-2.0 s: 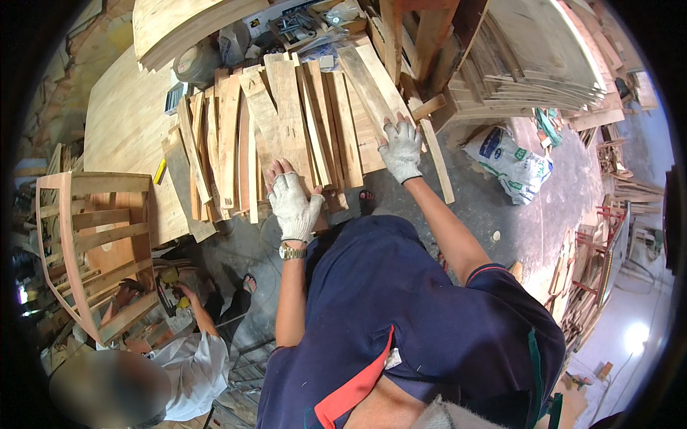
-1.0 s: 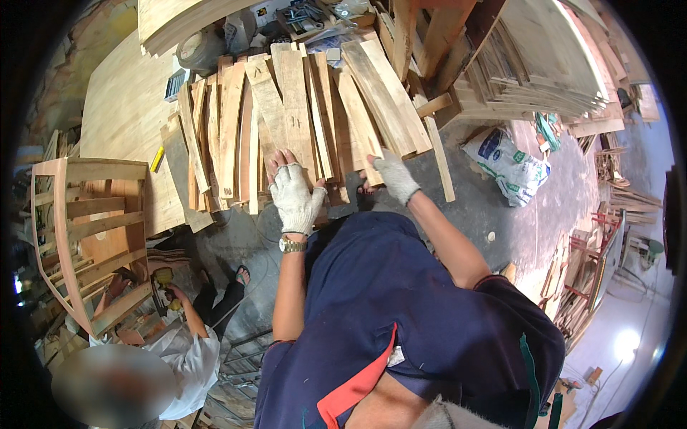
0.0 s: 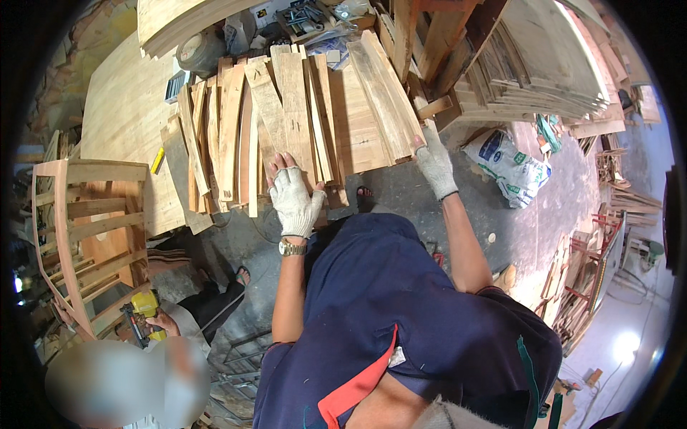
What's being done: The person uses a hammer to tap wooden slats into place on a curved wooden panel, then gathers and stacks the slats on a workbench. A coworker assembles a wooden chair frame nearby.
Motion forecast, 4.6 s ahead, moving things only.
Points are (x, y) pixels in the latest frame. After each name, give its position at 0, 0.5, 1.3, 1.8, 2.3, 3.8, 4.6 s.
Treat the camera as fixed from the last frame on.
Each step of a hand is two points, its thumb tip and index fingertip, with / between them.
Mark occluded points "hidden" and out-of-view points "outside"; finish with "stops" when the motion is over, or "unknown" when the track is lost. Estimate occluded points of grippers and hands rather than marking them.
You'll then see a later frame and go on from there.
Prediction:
wide wooden slat: (293, 109) (293, 111) (334, 105) (380, 89) (385, 98) stops
narrow pale wooden slats: (317, 118) (317, 118) (317, 118) (317, 118) (324, 102) (363, 114) (361, 117)
brown wooden slat: hidden hidden hidden hidden hidden (328, 105) (336, 140)
right hand: (413, 140)/(417, 128) (401, 134)/(412, 116) (333, 149)/(347, 123) (377, 123)/(386, 105) (328, 131)/(335, 139) (377, 157)/(374, 167) (356, 159)/(346, 172)

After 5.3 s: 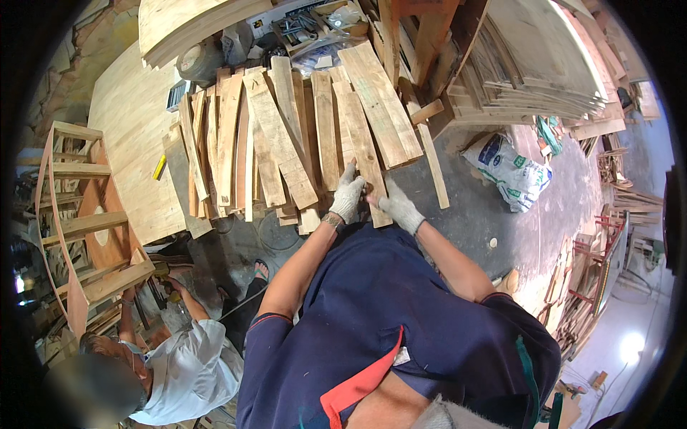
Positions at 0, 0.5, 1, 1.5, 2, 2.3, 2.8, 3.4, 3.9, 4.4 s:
wooden slat with dark mark: (281, 139) (281, 139) (281, 139) (281, 139) (281, 139) (281, 139) (281, 139) (324, 128) (386, 92) (390, 98)
greyish wooden slat: (288, 105) (288, 105) (288, 105) (288, 105) (288, 105) (288, 105) (288, 105) (286, 106) (290, 105) (340, 99)
brown wooden slat: (365, 156) (354, 122) (356, 120) (356, 120) hidden hidden hidden hidden hidden hidden
light wooden slat: (326, 127) (326, 127) (324, 116) (335, 125) (357, 125) (358, 118) (351, 108) (356, 113) (356, 113) hidden
left hand: (361, 182)/(355, 158) (360, 162)/(348, 153) (345, 160)/(325, 125) (337, 144)/(330, 129) (385, 165)/(357, 159) (380, 158)/(349, 142) (371, 140)/(339, 117) (311, 155)/(287, 135) (316, 167)/(298, 132) (374, 157)/(347, 129)
right hand: (369, 195)/(378, 178) (376, 175)/(367, 180) (368, 191)/(364, 201) (378, 168)/(351, 188) (375, 194)/(381, 190) (381, 178)/(370, 172) (372, 177)/(358, 178) (327, 167)/(340, 148) (394, 137)/(404, 119) (359, 134)/(367, 123)

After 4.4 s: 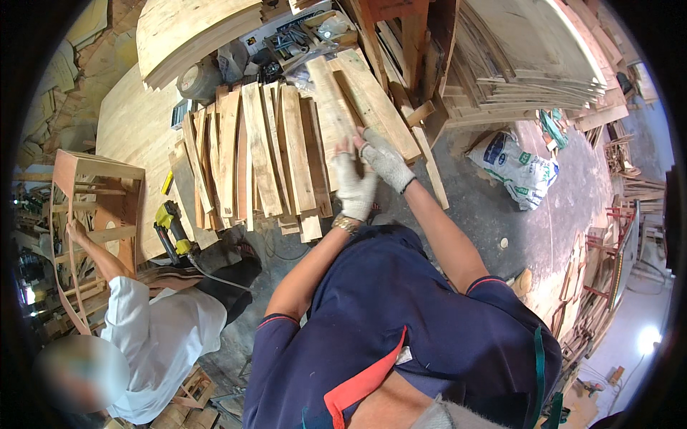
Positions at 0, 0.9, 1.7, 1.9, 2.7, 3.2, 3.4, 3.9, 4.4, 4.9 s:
greyish wooden slat: (334, 109) (355, 101) (359, 100) hidden hidden hidden hidden hidden hidden hidden
knotted pale wooden slat: (261, 148) (255, 132) (341, 113) (341, 110) (347, 122) hidden hidden hidden hidden hidden
tan wooden slat: (297, 148) (297, 148) (296, 130) (297, 128) (351, 100) (355, 100) (364, 109) hidden hidden hidden
weathered pale wooden slat: hidden hidden (269, 138) (269, 138) (269, 138) (265, 129) (282, 120) (370, 92) (366, 101) (366, 101)
knotted yellowish wooden slat: hidden hidden hidden hidden hidden hidden (269, 131) (269, 131) (269, 128) (295, 119)
left hand: (370, 163)/(343, 138) (278, 175)/(256, 155) (321, 186)/(300, 153) (321, 185)/(304, 153) (313, 171)/(286, 148) (279, 177)/(262, 151) (298, 169)/(270, 147) (313, 184)/(287, 158) (280, 174)/(264, 158) (305, 168)/(292, 147)
right hand: (352, 142)/(362, 130) (352, 137)/(367, 119) (345, 142)/(345, 116) (346, 149)/(340, 126) (361, 128)/(371, 113) (357, 125)/(365, 105) (325, 151)/(331, 133) (359, 127)/(368, 107) (345, 131)/(354, 111) (344, 150)/(355, 129)

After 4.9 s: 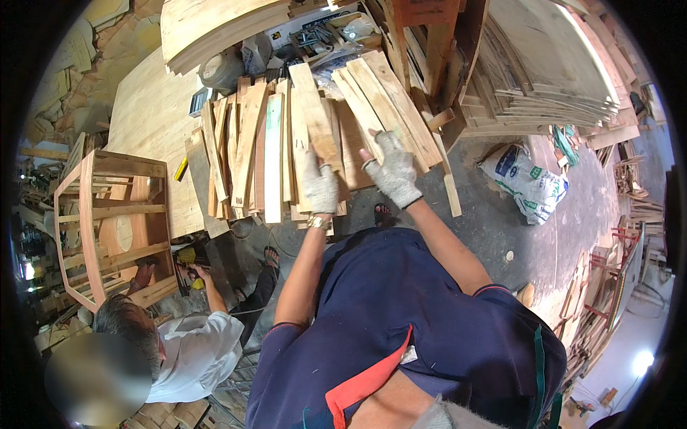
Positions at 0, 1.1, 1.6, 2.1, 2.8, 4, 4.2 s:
knotted yellowish wooden slat: (316, 116) (359, 124) (362, 118) stops
green-stained wooden slat: (274, 157) (274, 157) (274, 157) (274, 157) (275, 142) (378, 104) (378, 105)
pale wooden slat: hidden hidden (298, 143) (301, 143) (313, 142) (312, 136) (311, 133)
left hand: (321, 166)/(309, 144) (358, 110)/(353, 111) (343, 141)/(320, 126) (302, 164)/(284, 138) (288, 189)/(266, 174) (327, 181)/(304, 165) (335, 182)/(309, 152)
right hand: (362, 150)/(374, 130) (409, 141)/(407, 142) (441, 146)/(437, 138) (332, 182)/(337, 158) (406, 149)/(423, 124) (387, 160)/(403, 130) (386, 154)/(405, 128)

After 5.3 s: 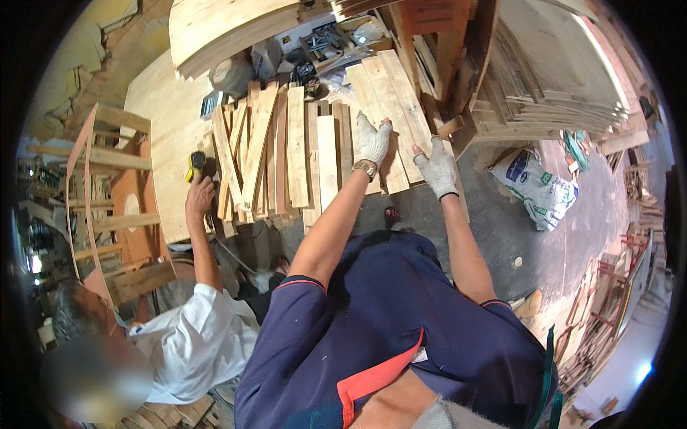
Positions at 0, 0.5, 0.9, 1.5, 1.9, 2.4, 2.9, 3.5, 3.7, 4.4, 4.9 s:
yellowish wooden slat: (297, 146) (296, 133) (301, 135) (370, 99) (363, 105) (372, 129) (372, 129) hidden hidden hidden hidden
whitish wooden slat: (327, 163) (329, 177) (336, 171) (408, 97) (402, 99) (404, 97) (404, 97) hidden hidden hidden hidden
broad tan wooden slat: hidden hidden hidden (312, 160) (312, 160) (313, 148) (318, 131) (368, 107) (369, 105) (374, 107) (374, 107)
streaked tan wooden slat: hidden hidden hidden (347, 157) (347, 157) (347, 157) (347, 157) (347, 157) (347, 157) (338, 144) (347, 146)
left hand: (390, 113)/(363, 107) (314, 146)/(291, 137) (313, 171)/(294, 159) (399, 147)/(378, 135) (395, 146)/(382, 124) (327, 190)/(304, 166) (330, 167)/(308, 155) (385, 127)/(367, 119) (388, 129)/(364, 115) (376, 148)/(364, 132) (371, 181)/(361, 155)
right hand: (412, 148)/(433, 139) (336, 210)/(345, 173) (331, 219)/(351, 189) (420, 154)/(435, 129) (405, 149)/(425, 117) (400, 152)/(414, 118) (399, 152)/(412, 118) (403, 140)/(413, 118) (401, 119)/(413, 97) (385, 126)/(407, 100) (385, 125)/(406, 100)

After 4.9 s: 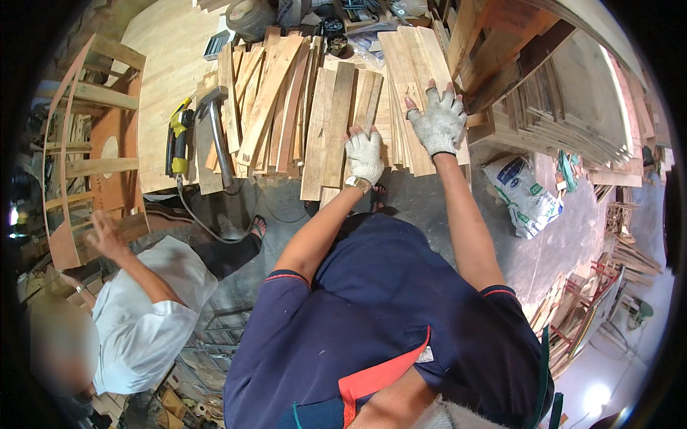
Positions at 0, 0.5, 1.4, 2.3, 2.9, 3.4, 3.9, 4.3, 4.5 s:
streaked tan wooden slat: (366, 113) (381, 129) stops
grey-brown wooden slat: (338, 123) (339, 116) (338, 120) (343, 132) (343, 136) (343, 136) (343, 136) (351, 124) (355, 107)
long pale wooden slat: (317, 134) (317, 134) (317, 131) (322, 120) (319, 134) stops
left hand: (376, 154)/(371, 125) (352, 159)/(343, 129) (339, 172)/(343, 136) (328, 152)/(325, 125) (387, 147)/(366, 125) (385, 159)/(362, 128) (377, 144)/(364, 131) (356, 144)/(339, 126) (363, 129)/(343, 113)

